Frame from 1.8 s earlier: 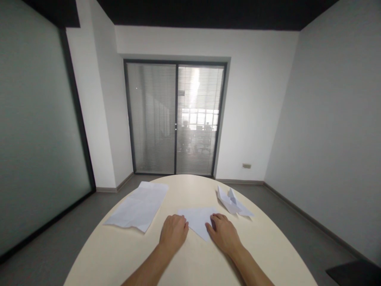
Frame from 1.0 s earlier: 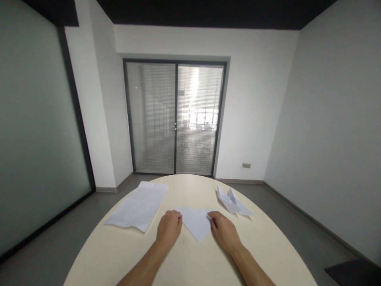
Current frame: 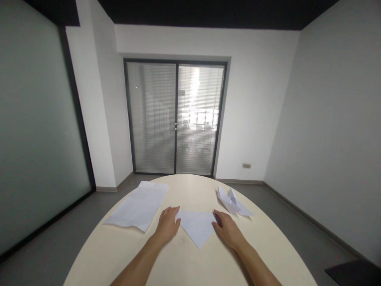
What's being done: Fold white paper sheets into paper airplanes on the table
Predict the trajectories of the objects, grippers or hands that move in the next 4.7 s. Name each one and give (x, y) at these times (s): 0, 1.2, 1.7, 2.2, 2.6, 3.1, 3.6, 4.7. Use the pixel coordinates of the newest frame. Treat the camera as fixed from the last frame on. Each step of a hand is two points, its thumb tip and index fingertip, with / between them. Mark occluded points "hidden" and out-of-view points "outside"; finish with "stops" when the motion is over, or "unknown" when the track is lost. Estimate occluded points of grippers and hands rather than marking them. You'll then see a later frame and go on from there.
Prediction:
white paper folded into a triangle: (198, 225) (198, 229) (198, 234) (199, 235) (200, 230) (198, 225) (198, 225) (198, 221)
left hand: (178, 219)/(179, 207) (176, 223)/(185, 215) (179, 223)/(186, 225) (185, 224)/(186, 228) (188, 226)/(188, 227) (195, 233)/(190, 217) (195, 239)/(193, 220) (193, 236)/(197, 221)
right hand: (215, 223)/(213, 211) (216, 226)/(208, 216) (217, 228)/(209, 227) (219, 231)/(208, 229) (216, 224)/(208, 222) (209, 231)/(205, 227) (208, 230)/(203, 226) (209, 217)/(207, 214)

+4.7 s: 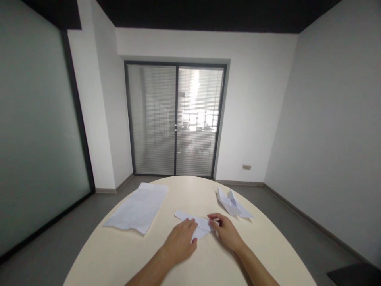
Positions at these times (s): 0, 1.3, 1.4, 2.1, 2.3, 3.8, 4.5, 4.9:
white paper folded into a triangle: (199, 224) (200, 217) (200, 217) (199, 215) stops
left hand: (195, 240)/(198, 225) (187, 227)/(191, 225) (187, 225)/(189, 225) (183, 219)/(184, 211) (181, 220)/(182, 212) (190, 227)/(188, 215) stops
right hand: (210, 220)/(208, 217) (214, 213)/(212, 214) (214, 213)/(213, 213) (215, 216)/(215, 213) (214, 220)/(215, 224) (206, 230)/(210, 215) (204, 231)/(208, 216) (207, 229)/(210, 215)

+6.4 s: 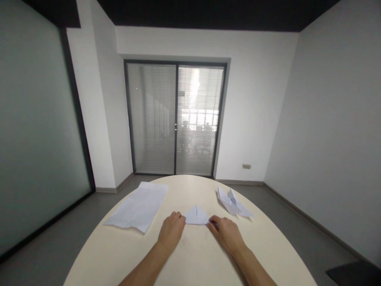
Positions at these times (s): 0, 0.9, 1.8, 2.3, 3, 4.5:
left hand: (183, 221)/(184, 224) (181, 219)/(184, 222) (177, 216)/(180, 217) (178, 214)/(177, 217) (181, 211)/(182, 213) (190, 220)/(191, 215)
right hand: (210, 223)/(211, 224) (215, 221)/(211, 221) (215, 214)/(211, 212) (214, 213)/(212, 210) (213, 215)/(209, 214) (200, 231)/(193, 224)

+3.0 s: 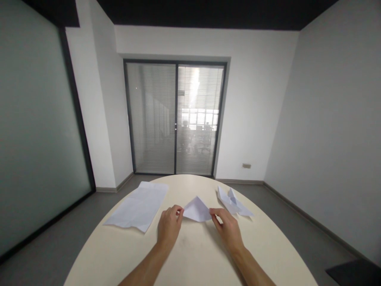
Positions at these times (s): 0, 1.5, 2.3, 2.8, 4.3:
white paper folded into a triangle: (197, 211) (200, 214) (200, 215) (200, 218) (202, 235)
left hand: (181, 210)/(182, 212) (190, 220)/(192, 214) (189, 221)/(195, 218) (195, 230)/(200, 232) (199, 240)/(201, 229)
right hand: (213, 214)/(209, 213) (200, 231)/(193, 223) (201, 232)/(193, 235) (203, 229)/(197, 228) (206, 224)/(203, 219)

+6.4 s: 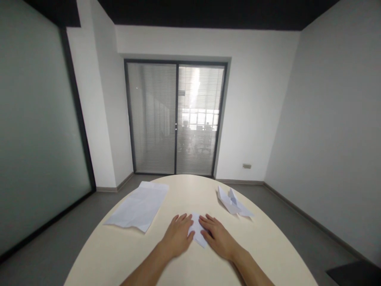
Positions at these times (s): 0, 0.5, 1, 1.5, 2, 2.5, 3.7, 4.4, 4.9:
left hand: (193, 231)/(195, 223) (190, 229)/(193, 220) (193, 229)/(197, 224) (193, 233)/(196, 227) (193, 227)/(196, 230) (191, 223)/(194, 226) (186, 225)/(195, 224) (191, 232)/(197, 221) (194, 236)/(196, 218)
right hand: (202, 232)/(197, 220) (200, 248)/(194, 226) (200, 238)/(193, 224) (201, 232)/(192, 225) (200, 235)/(195, 230) (204, 224)/(203, 226) (208, 224)/(201, 219) (202, 236)/(198, 224) (199, 238)/(197, 217)

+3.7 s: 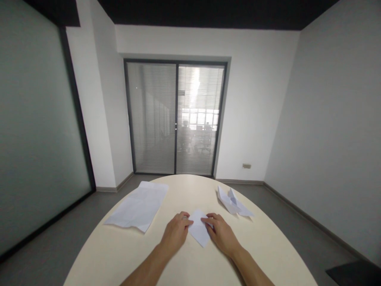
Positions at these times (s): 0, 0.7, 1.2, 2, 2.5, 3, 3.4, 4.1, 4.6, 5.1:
white paper folded into a triangle: (198, 227) (197, 228) (196, 227) (195, 226) (195, 222) (196, 222) (196, 220) (193, 221) (193, 220) (189, 219)
left hand: (186, 226)/(194, 224) (190, 232)/(197, 221) (194, 236)/(196, 218) (193, 231)/(192, 218) (194, 233)/(193, 217) (194, 233)/(192, 217) (190, 231)/(193, 218) (191, 230)/(191, 219) (191, 231)/(190, 217) (189, 230)/(187, 213)
right hand: (207, 224)/(201, 220) (202, 237)/(198, 224) (198, 239)/(197, 217) (197, 241)/(196, 218) (197, 235)/(199, 215) (199, 229)/(200, 215) (201, 228)/(199, 218) (200, 228)/(197, 220) (201, 220)/(199, 217) (192, 221)/(192, 214)

